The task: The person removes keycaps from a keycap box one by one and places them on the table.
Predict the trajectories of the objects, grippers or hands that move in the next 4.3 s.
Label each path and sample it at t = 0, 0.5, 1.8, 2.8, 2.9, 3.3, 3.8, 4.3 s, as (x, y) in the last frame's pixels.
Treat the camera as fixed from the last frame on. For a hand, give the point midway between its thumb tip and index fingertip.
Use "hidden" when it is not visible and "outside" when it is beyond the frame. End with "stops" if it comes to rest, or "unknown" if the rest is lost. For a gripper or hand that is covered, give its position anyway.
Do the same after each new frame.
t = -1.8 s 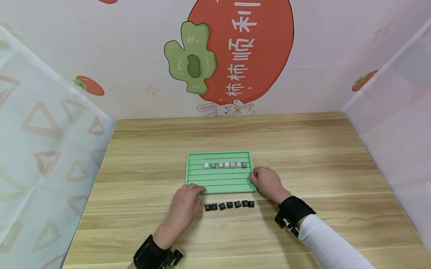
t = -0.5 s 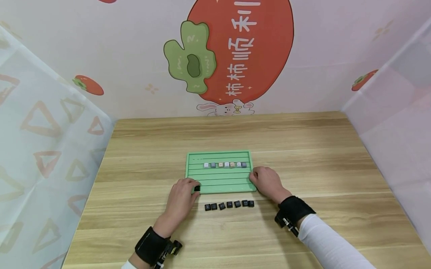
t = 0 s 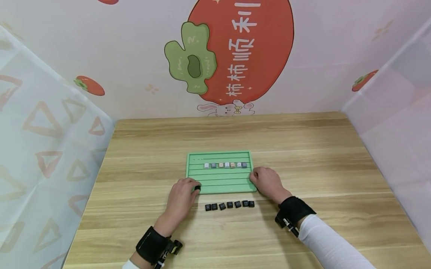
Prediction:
black keycap: (197, 188) (198, 187) (195, 191) (197, 201) (197, 202) (198, 204) stops
left hand: (197, 190) (197, 189) (195, 194) (196, 204) (196, 205) (197, 207) stops

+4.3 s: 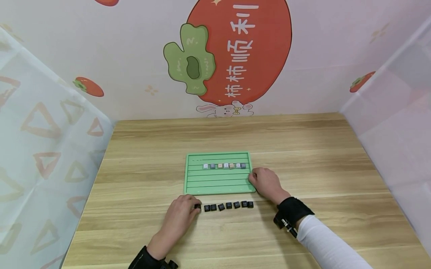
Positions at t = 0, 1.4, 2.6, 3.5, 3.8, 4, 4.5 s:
left hand: (197, 210) (201, 202) (212, 192) (224, 183) (228, 181) (231, 179) (236, 173)

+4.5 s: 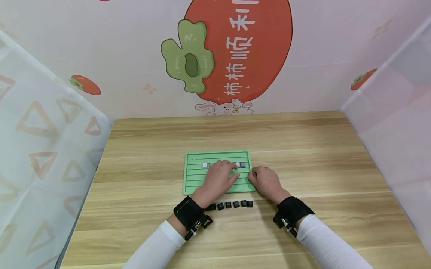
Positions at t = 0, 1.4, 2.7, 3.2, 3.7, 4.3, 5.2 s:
left hand: (235, 172) (243, 166) (243, 164) (245, 167) (248, 172) (248, 179) (248, 189)

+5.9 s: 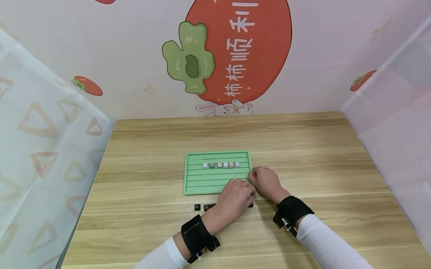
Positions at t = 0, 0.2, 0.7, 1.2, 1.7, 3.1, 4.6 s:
gray keycap: (251, 197) (252, 200) (256, 211) hidden hidden hidden (253, 218)
left hand: (250, 198) (253, 202) (256, 211) (257, 219) (257, 221) (255, 218) (245, 194)

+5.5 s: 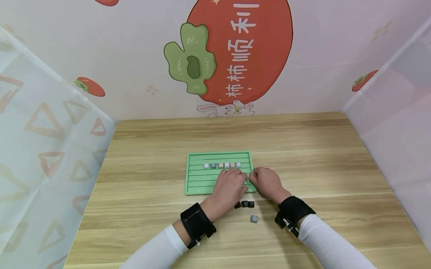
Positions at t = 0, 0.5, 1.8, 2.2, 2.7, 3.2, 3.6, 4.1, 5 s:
left hand: (243, 185) (243, 181) (240, 167) (238, 167) (235, 166) (234, 165) (236, 167) (239, 171) (240, 178)

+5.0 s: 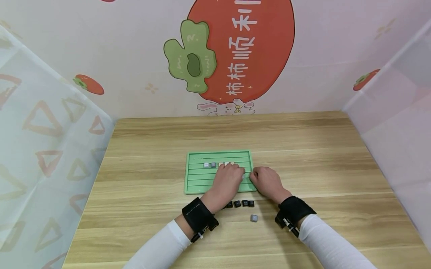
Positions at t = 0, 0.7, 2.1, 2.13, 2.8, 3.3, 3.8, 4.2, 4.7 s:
white keycap: hidden hidden (244, 193) (244, 194) (246, 202) (248, 209) hidden hidden hidden
left hand: (240, 178) (241, 183) (241, 194) (241, 194) (244, 203) (246, 209) (244, 211) (244, 215) (245, 216)

